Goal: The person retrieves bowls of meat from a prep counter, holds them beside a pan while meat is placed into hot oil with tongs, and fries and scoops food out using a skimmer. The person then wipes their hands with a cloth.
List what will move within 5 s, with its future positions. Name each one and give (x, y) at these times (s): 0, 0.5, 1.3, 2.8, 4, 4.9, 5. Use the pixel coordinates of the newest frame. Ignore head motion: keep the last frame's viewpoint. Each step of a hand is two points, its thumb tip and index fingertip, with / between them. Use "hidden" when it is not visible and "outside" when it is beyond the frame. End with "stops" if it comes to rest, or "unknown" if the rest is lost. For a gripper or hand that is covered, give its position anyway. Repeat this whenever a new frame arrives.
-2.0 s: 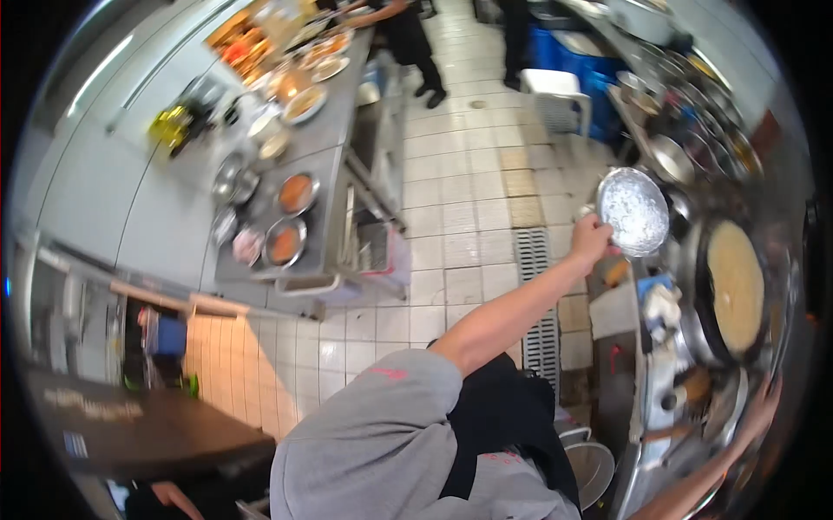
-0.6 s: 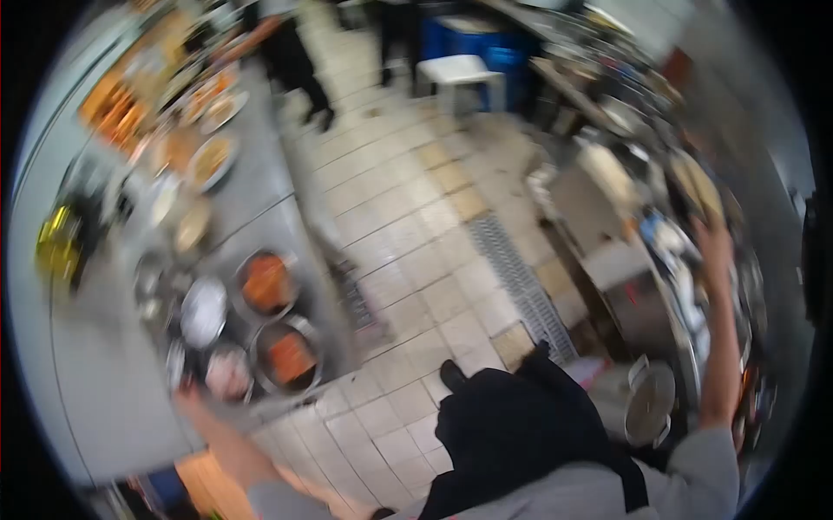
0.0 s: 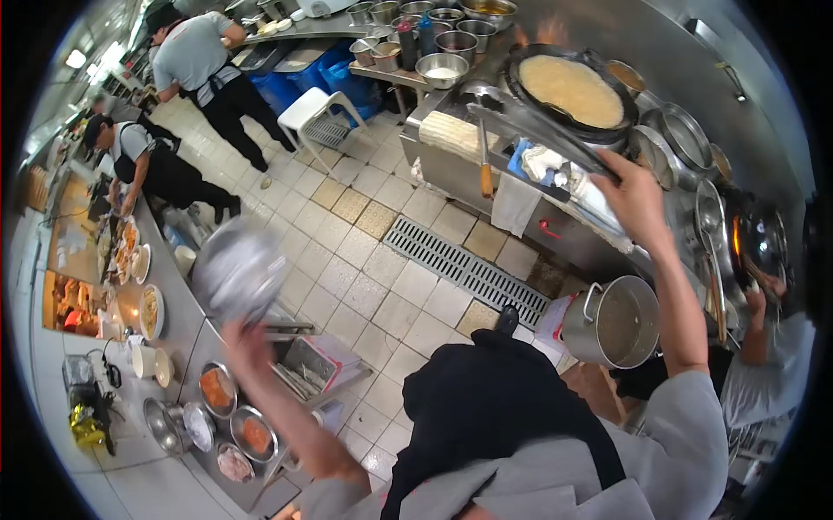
steel bowl for floured meat strips: (241, 270) (580, 100) (571, 71) (582, 69) (567, 72) (564, 68) (562, 67)
long metal tongs: (547, 130) (621, 120) (652, 44) (647, 45) (613, 23) (663, 58) (667, 57)
left hand: (240, 327)/(241, 324) (540, 132)/(539, 128) (551, 94)/(548, 90) (564, 90)/(562, 86) (544, 92)/(544, 90) stops
right hand: (598, 178)/(603, 153) (666, 145)/(661, 129) (687, 72)/(686, 63) (675, 65)/(674, 62) (642, 51)/(643, 46) (698, 88)/(695, 78) (700, 86)/(697, 78)

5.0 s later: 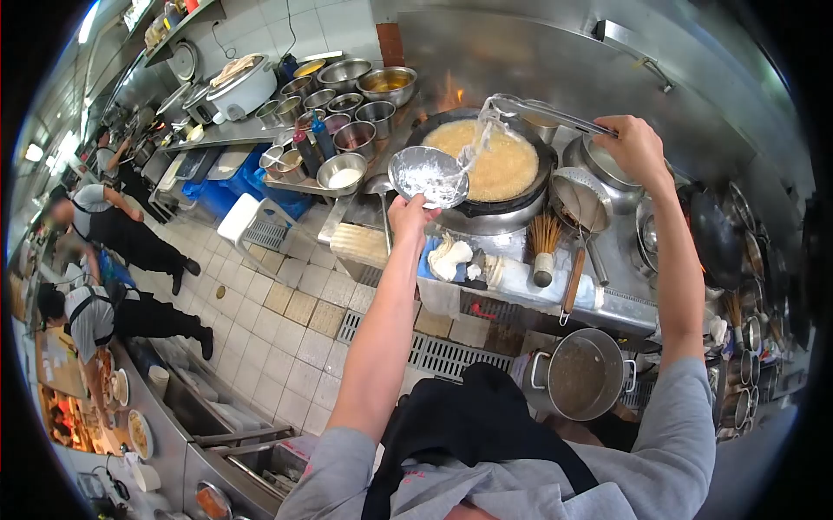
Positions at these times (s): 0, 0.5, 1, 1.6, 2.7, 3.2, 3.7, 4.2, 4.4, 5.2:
steel bowl for floured meat strips: (428, 178) (425, 144) (443, 132) (410, 166) (401, 168) (421, 144) (465, 115) (475, 133) (464, 143) (547, 163)
long metal tongs: (556, 114) (553, 128) (542, 141) (504, 90) (494, 114) (518, 114) (543, 93) (547, 139) (550, 148) (628, 173)
left hand: (425, 197)/(422, 191) (426, 159)/(422, 155) (441, 154)/(439, 148) (412, 181)/(410, 178) (405, 184)/(403, 181) (424, 161)/(420, 156) (469, 130)/(464, 125) (467, 160)/(467, 154) (460, 168)/(457, 163) (540, 186)/(535, 181)
right hand: (604, 138)/(600, 125) (591, 153)/(595, 144) (585, 161)/(583, 148) (549, 109)/(546, 97) (537, 131)/(537, 119) (558, 128)/(558, 122) (572, 111)/(574, 106) (590, 152)/(583, 143) (594, 171)/(591, 159) (637, 176)/(636, 177)

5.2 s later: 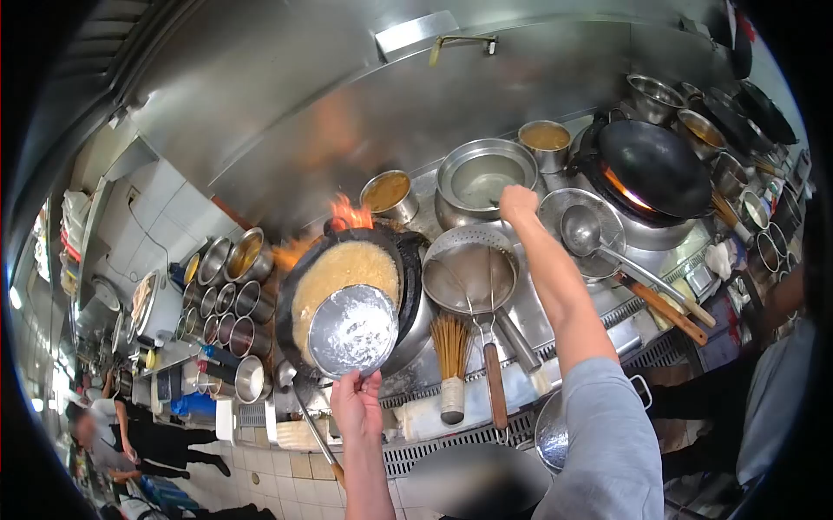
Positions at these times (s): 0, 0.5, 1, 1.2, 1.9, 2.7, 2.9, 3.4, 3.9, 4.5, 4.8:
steel bowl for floured meat strips: (353, 331) (293, 332) (317, 333) (320, 351) (306, 494) outside outside outside outside outside hidden
long metal tongs: (497, 203) (441, 66) (527, 84) (515, 135) (579, 431) (535, 452) (554, 439) (575, 394) (538, 478) stops
swivel faucet spout: (458, 42) (456, 36) (499, 47) (499, 55) hidden hidden hidden hidden hidden hidden hidden
left hand: (355, 371)/(350, 364) (299, 378)/(296, 373) (319, 381)/(317, 382) (324, 398)/(320, 395) outside/(316, 513) outside outside outside outside unknown
right hand: (510, 198)/(511, 197) (456, 79)/(460, 80) (548, 99)/(554, 103) (538, 157)/(544, 161) (571, 501)/(586, 487) (528, 492)/(534, 484) (552, 470)/(560, 460) (601, 404)/(610, 395) (576, 492)/(576, 480) (597, 511)/(594, 503) (599, 514)/(597, 506)

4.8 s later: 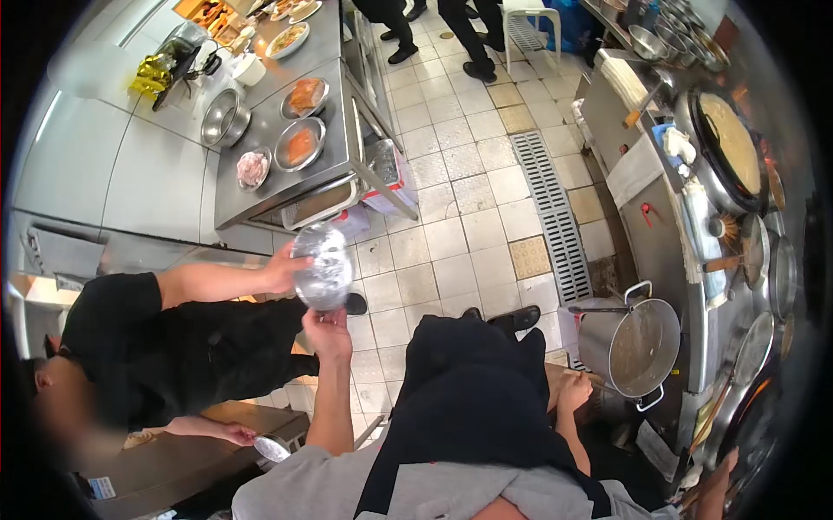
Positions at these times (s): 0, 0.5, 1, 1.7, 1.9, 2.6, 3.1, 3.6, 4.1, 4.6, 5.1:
small steel bowl of pink raw meat: (252, 168) (252, 168) (252, 168) (255, 165) (262, 151) (265, 144) stops
left hand: (314, 307)/(326, 302) (352, 327)/(355, 325) (284, 253)/(283, 250) (250, 186)/(250, 184) (252, 172)/(252, 168) (225, 137)/(223, 133) (250, 134)/(252, 122) (427, 300)/(442, 286) (493, 396)/(504, 385) (538, 388)/(552, 377) (498, 320)/(506, 303)
right hand: (575, 376)/(583, 372) (566, 365)/(574, 358) (554, 329)/(562, 326) (502, 306)/(513, 306) (465, 301)/(477, 300) (438, 333)/(449, 333) (453, 320)/(462, 322) (455, 406)/(463, 408) (487, 427)/(490, 426) (463, 435)/(461, 435) (500, 421)/(500, 421)

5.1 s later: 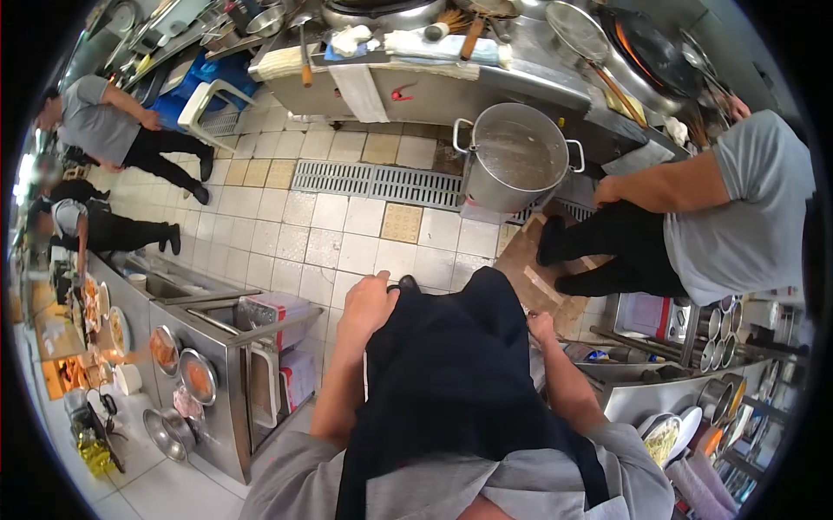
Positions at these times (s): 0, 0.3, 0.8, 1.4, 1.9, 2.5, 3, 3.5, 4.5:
left hand: (395, 291)/(385, 276) (361, 280)/(353, 265) (308, 269)/(299, 254) (343, 351)/(340, 358) (330, 314)/(321, 308) (351, 254)/(335, 243) (331, 135)/(335, 140) (311, 160)/(313, 162) (217, 250)/(221, 254)
right hand: (527, 317)/(528, 316) (510, 297)/(513, 295) (490, 271)/(493, 271) (489, 260)/(496, 266) (402, 132)/(407, 136) (357, 123)/(360, 119) (340, 125)/(336, 130) (388, 176)/(389, 185) (319, 182)/(323, 182)

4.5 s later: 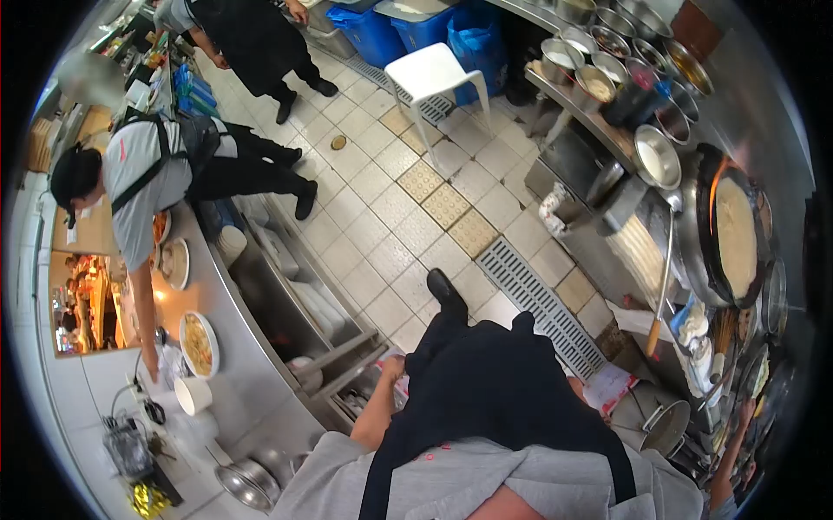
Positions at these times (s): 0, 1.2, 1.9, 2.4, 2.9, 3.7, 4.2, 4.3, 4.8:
white plastic chair: (435, 81) (431, 66) (414, 66) (393, 43) (392, 38) hidden hidden hidden hidden
left hand: (407, 359)/(405, 359) (436, 86)/(428, 92) (441, 83)/(436, 78) (416, 59)/(415, 53) (394, 92)/(401, 88) (435, 67)/(444, 70) (440, 71)/(448, 75) (446, 77)/(453, 82) (439, 73)/(447, 78)

